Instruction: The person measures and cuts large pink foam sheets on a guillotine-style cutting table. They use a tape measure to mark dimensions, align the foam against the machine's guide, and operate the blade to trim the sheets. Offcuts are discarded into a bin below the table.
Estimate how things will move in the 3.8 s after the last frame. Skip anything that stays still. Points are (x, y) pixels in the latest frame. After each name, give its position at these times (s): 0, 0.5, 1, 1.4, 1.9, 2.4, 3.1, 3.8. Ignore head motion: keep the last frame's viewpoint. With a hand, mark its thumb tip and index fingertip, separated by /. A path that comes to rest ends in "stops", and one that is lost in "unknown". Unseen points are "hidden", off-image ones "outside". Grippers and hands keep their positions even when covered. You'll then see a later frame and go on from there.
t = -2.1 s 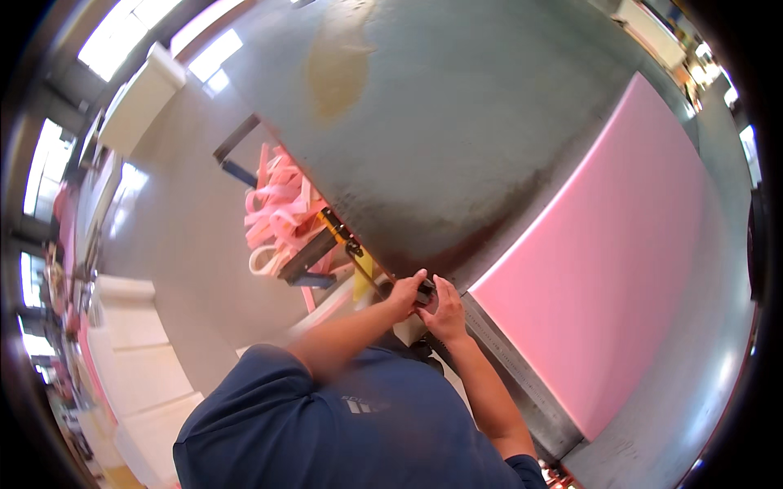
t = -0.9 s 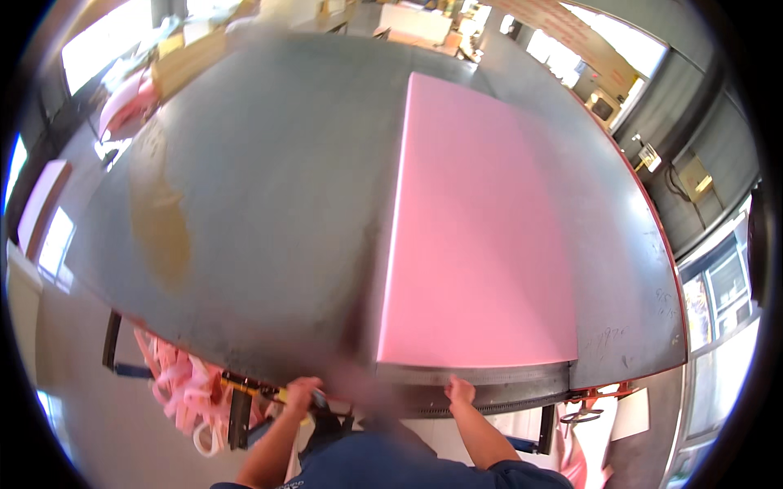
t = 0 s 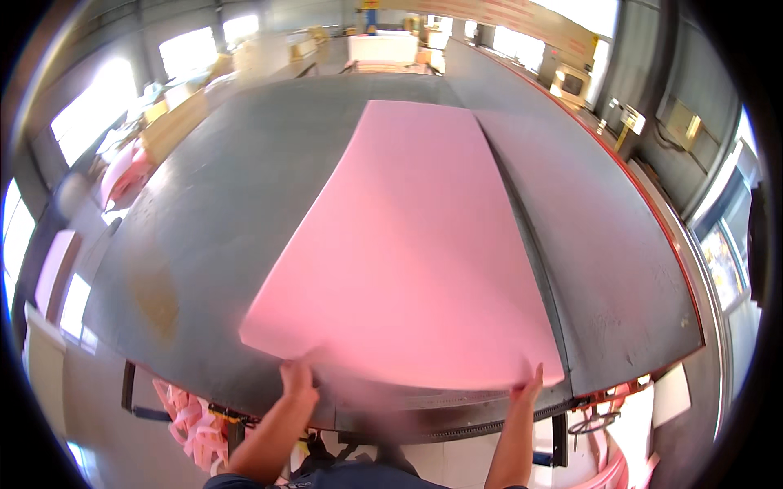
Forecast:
large pink foam sheet: (410, 244) (320, 278) (259, 236) (267, 251) stops
black and blue tape measure: (239, 421) (200, 412) (169, 365) hidden hidden hidden hidden hidden
grey metal sliding cutting tabletop: (379, 226) (379, 226) (379, 226) (312, 232) (332, 237) (309, 230) (290, 243) (270, 265)
left hand: (324, 350)/(318, 349) (198, 391)/(192, 380) (169, 348)/(168, 353) (253, 396)/(225, 368) (247, 401)/(221, 368) (253, 397)/(228, 366) (253, 395)/(228, 365) (254, 461)/(251, 461)
right hand: (541, 367)/(526, 358) (443, 415)/(434, 404) (291, 352)/(297, 355) (371, 381)/(392, 377) (366, 386)/(389, 375) (371, 381)/(394, 371) (372, 379)/(396, 371) (333, 403)/(332, 390)

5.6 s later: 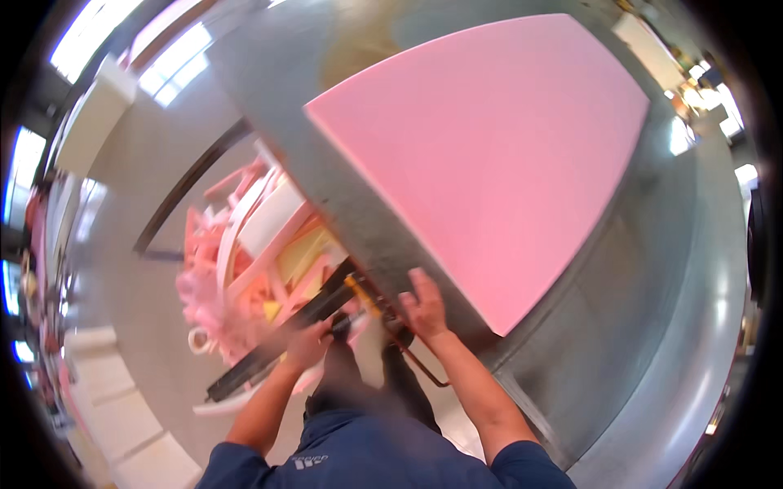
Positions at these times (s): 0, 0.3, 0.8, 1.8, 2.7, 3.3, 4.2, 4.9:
large pink foam sheet: (495, 153) (495, 153) (495, 153) (558, 100) (555, 103) (550, 108) (504, 171) (504, 171)
black and blue tape measure: (339, 325) (347, 294) (361, 241) (507, 153) (506, 160) (501, 162) hidden hidden
black marker pen: hidden (393, 325) (500, 317) (585, 150) (557, 129) (551, 130) (454, 230) (367, 313)
left hand: (324, 328)/(322, 318) (377, 332)/(377, 321) (369, 218)/(370, 227) (531, 118)/(532, 133) (532, 134)/(529, 145) (525, 139)/(524, 145) (403, 242)/(398, 248) (356, 320)/(349, 321)
right hand: (411, 293)/(421, 270) (402, 330)/(401, 328) (499, 327)/(500, 327) (584, 172)/(601, 157) (553, 142)/(566, 133) (556, 142)/(567, 132) (459, 235)/(462, 226) (385, 312)/(396, 278)

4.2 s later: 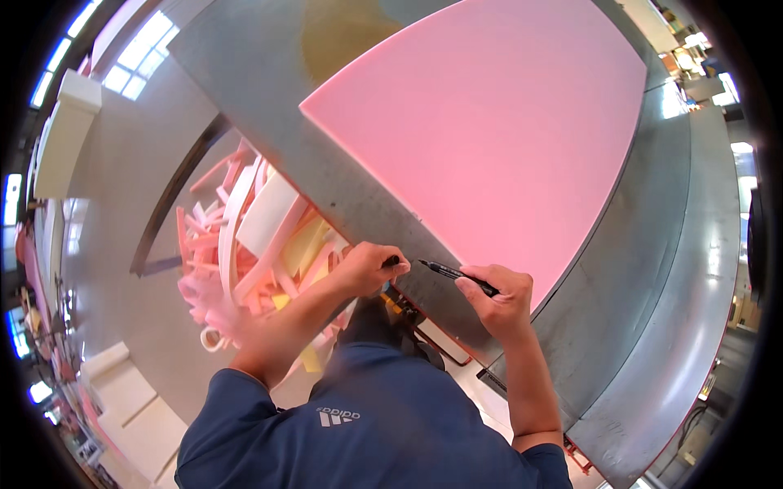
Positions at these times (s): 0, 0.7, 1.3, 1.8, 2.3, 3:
large pink foam sheet: (508, 134) (508, 134) (508, 134) (508, 134) (501, 126) (568, 99)
black and blue tape measure: hidden hidden hidden (341, 255) (340, 201) hidden
black marker pen: (460, 276) (380, 312) hidden hidden hidden hidden
left hand: (408, 266)/(403, 268) (371, 321)/(364, 321) (359, 287)/(345, 288) (353, 247)/(346, 245) (355, 209)/(339, 186) (503, 142)/(526, 129)
right hand: (466, 282)/(468, 271) (398, 320)/(404, 283) (428, 325)/(430, 305) (457, 314)/(461, 306) (508, 301)/(499, 299) (600, 296)/(610, 271)

